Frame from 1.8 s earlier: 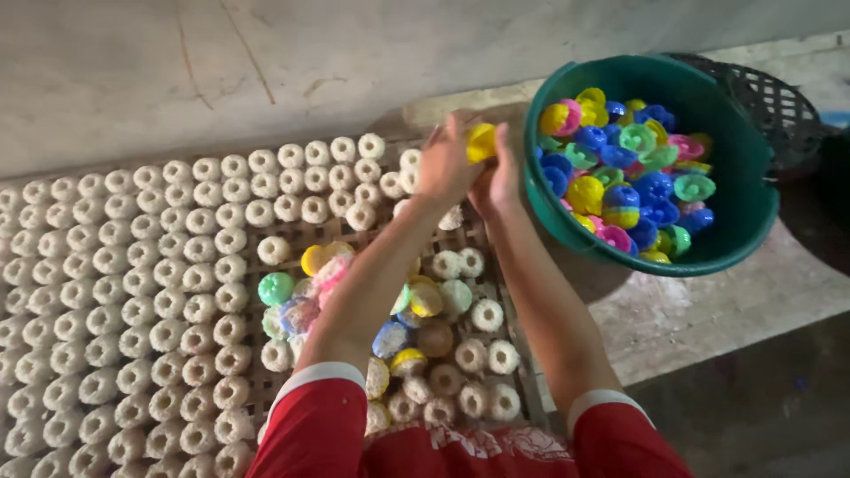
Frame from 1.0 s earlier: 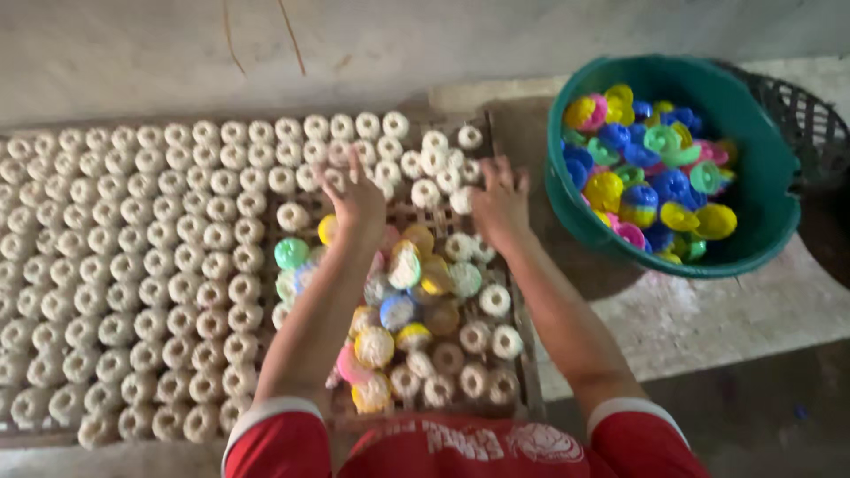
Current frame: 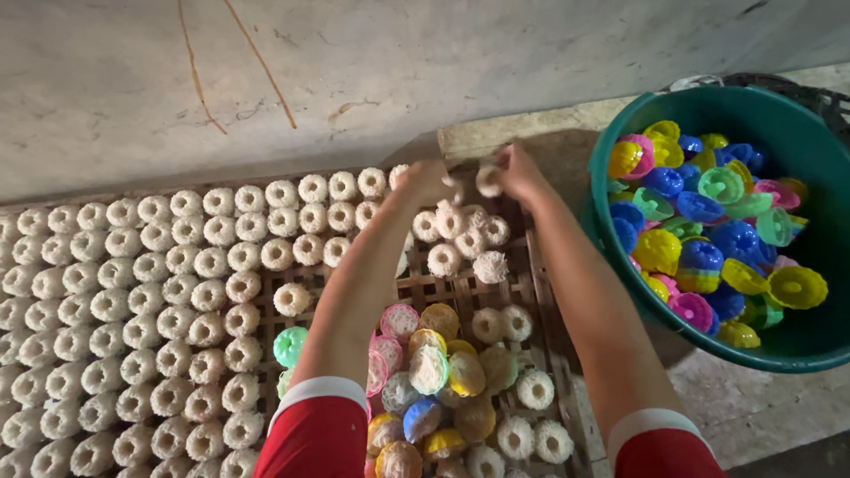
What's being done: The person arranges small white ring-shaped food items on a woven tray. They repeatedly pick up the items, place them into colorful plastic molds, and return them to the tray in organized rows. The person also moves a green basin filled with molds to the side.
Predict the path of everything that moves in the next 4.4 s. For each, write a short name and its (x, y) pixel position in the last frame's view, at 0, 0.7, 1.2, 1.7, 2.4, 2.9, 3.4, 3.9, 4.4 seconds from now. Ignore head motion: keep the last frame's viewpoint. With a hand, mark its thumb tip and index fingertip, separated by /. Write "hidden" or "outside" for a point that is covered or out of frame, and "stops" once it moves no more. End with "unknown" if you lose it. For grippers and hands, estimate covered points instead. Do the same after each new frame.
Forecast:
green plastic basin of molds: (734, 226) (734, 226) (734, 226) (734, 226) (705, 276) (722, 295) (781, 296) stops
white ring-shaped food piece: (489, 181) (467, 168) (451, 171) (451, 171) (451, 171) (451, 171) (435, 175) (462, 188) (468, 185)
white ring-shaped food piece: (450, 185) (426, 185) stops
left hand: (450, 193)/(449, 167) (419, 161)/(421, 150) (436, 166)/(422, 150) (302, 433)/(303, 401) outside outside/(394, 465) (418, 263)/(418, 254) (418, 250)/(418, 241) (433, 238)/(434, 228)
right hand: (484, 176)/(496, 158) (481, 162)/(481, 142) (504, 202)/(499, 185) outside (571, 341)/(595, 334) (597, 367)/(622, 335) (445, 179)/(449, 170) (461, 176)/(464, 160) (468, 181)/(474, 165)

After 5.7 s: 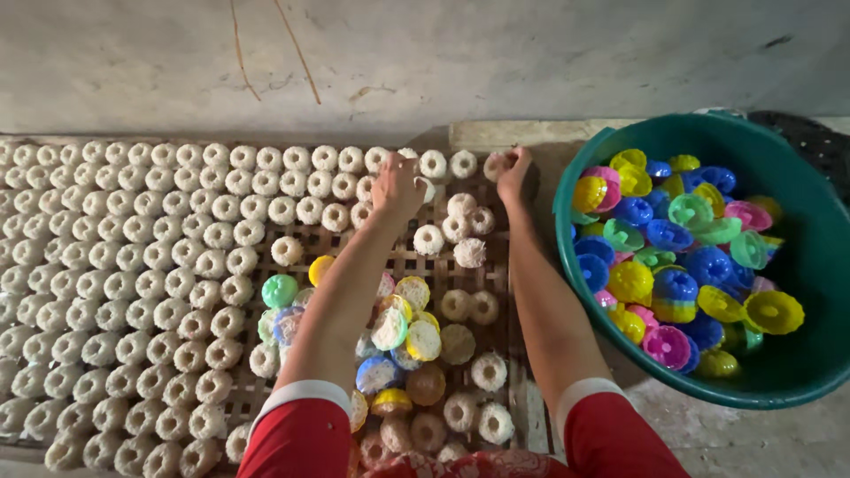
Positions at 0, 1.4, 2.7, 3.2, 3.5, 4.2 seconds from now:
white ring-shaped food piece: hidden hidden (485, 200) (484, 201) (484, 202) (485, 176)
left hand: (420, 184)/(416, 165) (387, 235)/(387, 223) (431, 162)/(428, 158) (482, 216)/(478, 196) (463, 183)/(463, 162) (417, 188)/(425, 172)
right hand: (491, 152)/(505, 152) (455, 165)/(468, 158) (509, 220)/(511, 215) (492, 223)/(503, 212) (492, 194)/(495, 187) (506, 183)/(514, 167)

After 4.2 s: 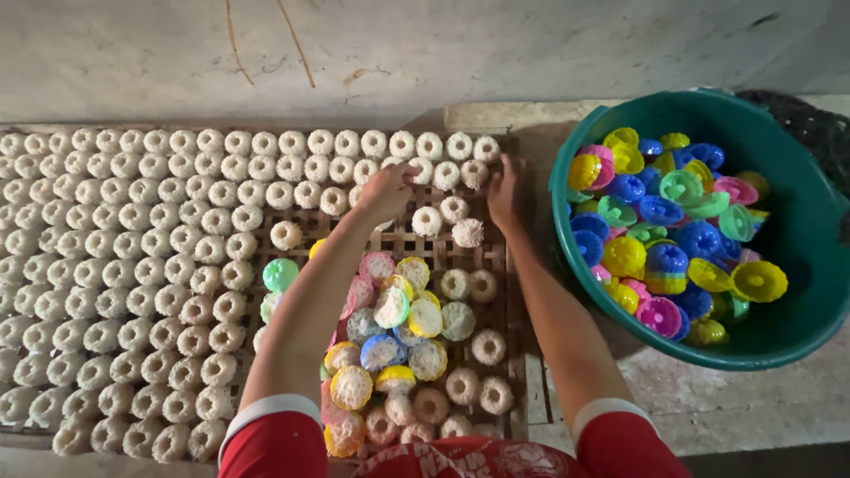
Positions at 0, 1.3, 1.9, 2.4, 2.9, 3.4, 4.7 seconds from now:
white ring-shaped food piece: (467, 232) (467, 232) (467, 232) (472, 233) (486, 199) (472, 209) (472, 209)
white ring-shaped food piece: hidden hidden (396, 222) (393, 216) (392, 218) (382, 232) (382, 232)
left hand: (407, 188)/(414, 171) (438, 206)/(426, 195) (384, 229)/(386, 215) (398, 241)/(402, 225) (386, 244)/(390, 229) (340, 306)/(343, 285) (416, 343)/(413, 293)
right hand: (495, 179)/(503, 163) (467, 193)/(481, 180) (525, 231)/(535, 203) (473, 237)/(473, 222) (485, 190)/(502, 170) (519, 281)/(517, 268) (467, 287)/(476, 279)

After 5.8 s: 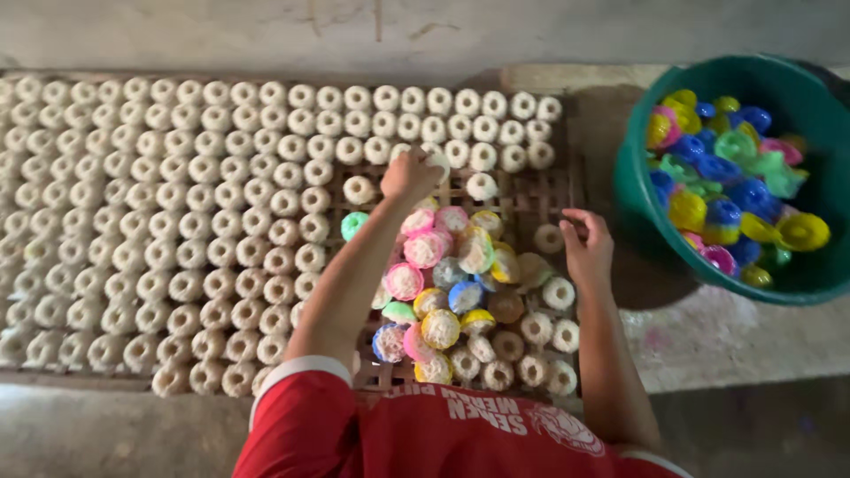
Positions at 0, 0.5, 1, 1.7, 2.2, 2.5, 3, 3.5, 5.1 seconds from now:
white ring-shaped food piece: (434, 166) (333, 180) (360, 184) (360, 170) (361, 161) stops
white ring-shaped food piece: (359, 190) (365, 188) (392, 179) (396, 168) (398, 158) stops
white ring-shaped food piece: (481, 187) (481, 187) (481, 187) (489, 190) (493, 192) (462, 182) (401, 171) (419, 160) (419, 160)
white ring-shaped food piece: (549, 239) (549, 239) (549, 239) (549, 239) (555, 241) (526, 211) (429, 168) (448, 161) (448, 161)
left hand: (434, 170)/(423, 160) (336, 180)/(322, 166) (363, 178)/(348, 166) (399, 183)/(401, 173) (494, 186)/(484, 179) (464, 183)/(449, 164) (397, 170)/(391, 161) (391, 168)/(386, 155) (719, 147)/(714, 84)
right hand: (560, 220)/(565, 208) (367, 179)/(371, 172) (390, 170)/(402, 159) (450, 169)/(453, 154) (561, 248)/(571, 237) (522, 214)/(539, 197) (429, 167)/(443, 151) (453, 153)/(454, 136) (763, 148)/outside

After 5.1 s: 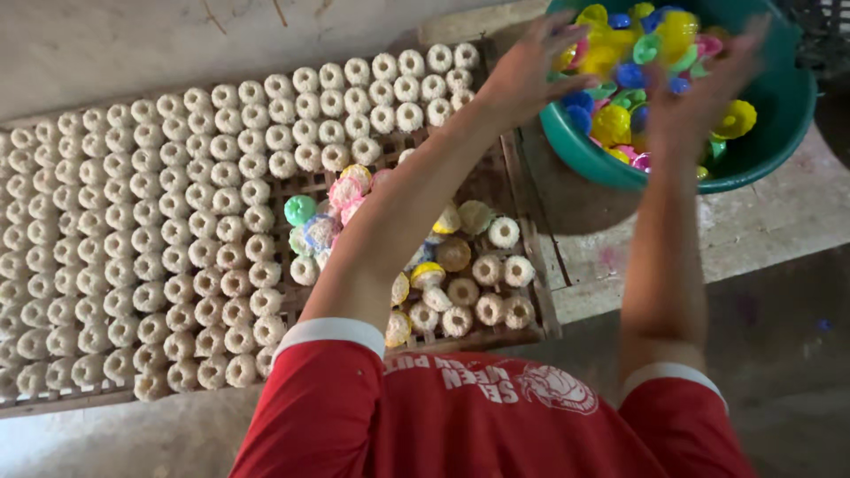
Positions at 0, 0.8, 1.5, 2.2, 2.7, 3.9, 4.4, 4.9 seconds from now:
yellow plastic mold: (600, 56) (677, 81) stops
yellow plastic mold: (675, 35) (715, 101) stops
pink plastic mold: hidden hidden (524, 119) (636, 67) stops
green plastic mold: hidden hidden (531, 137) (652, 96) stops
green plastic mold: hidden (416, 192) hidden hidden (410, 215) (605, 20) stops
yellow plastic mold: hidden hidden hidden hidden hidden (434, 190) (441, 174) (505, 144)
yellow plastic mold: hidden hidden hidden hidden hidden hidden (469, 173) (520, 150)
left hand: (599, 82)/(579, 14) (394, 177)/(392, 167) (530, 153)/(529, 91) (444, 208)/(436, 168) (422, 231)/(409, 200) (440, 193)/(429, 159) (454, 189)/(432, 150) (508, 178)/(499, 113)
right hand: (649, 72)/(745, 36) (477, 210)/(482, 201) (559, 117)/(538, 108) (528, 180)/(524, 163) (444, 201)/(444, 211) (520, 147)/(514, 149) (473, 180)/(482, 174) (532, 155)/(531, 136)

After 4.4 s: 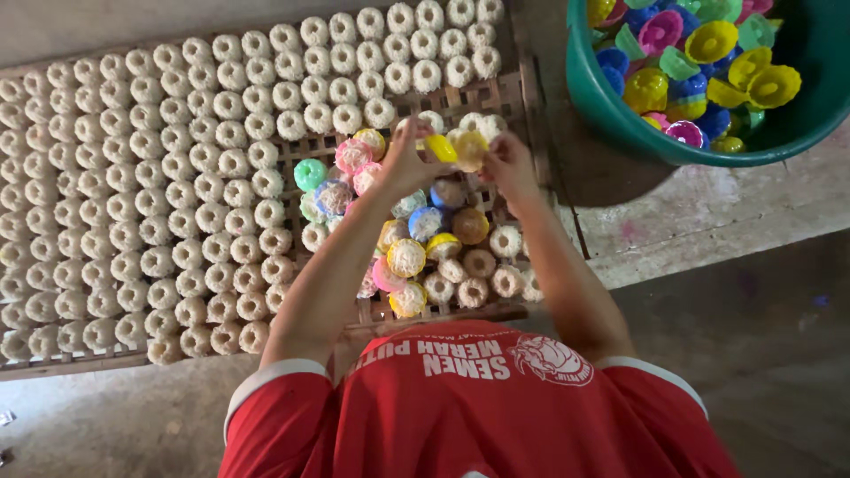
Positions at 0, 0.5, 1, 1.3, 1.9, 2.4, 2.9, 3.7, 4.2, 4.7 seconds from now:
white ring-shaped food piece: hidden hidden (432, 123) (401, 123) (406, 111) (403, 109) (403, 109) hidden hidden hidden
white ring-shaped food piece: hidden hidden hidden (421, 122) (442, 104) (435, 102) stops
white ring-shaped food piece: hidden hidden hidden hidden hidden hidden (491, 132) (476, 93) (465, 89) (465, 89)
white ring-shaped food piece: hidden hidden hidden hidden hidden hidden (474, 125) (474, 125) (474, 125) (508, 83)
yellow plastic mold: (440, 149) (510, 117) (754, 58) stops
yellow plastic mold: (470, 149) (527, 128) (656, 48) (647, 79) stops
left hand: (454, 168)/(429, 124) (513, 159)/(505, 86) (424, 104)/(421, 85) (416, 124)/(409, 112) (413, 113)/(395, 96) (388, 107)/(392, 102) (383, 122)/(387, 110) (423, 115)/(435, 97) (440, 115)/(447, 101) (420, 113)/(426, 96)
right hand: (474, 157)/(485, 150) (541, 134)/(540, 111) (638, 39)/outside (421, 117)/(428, 108) (441, 98)/(458, 79) (445, 93)/(450, 87) (492, 114)/(500, 108) (484, 88)/(490, 69) (480, 95)/(491, 85) (507, 76)/(523, 66)

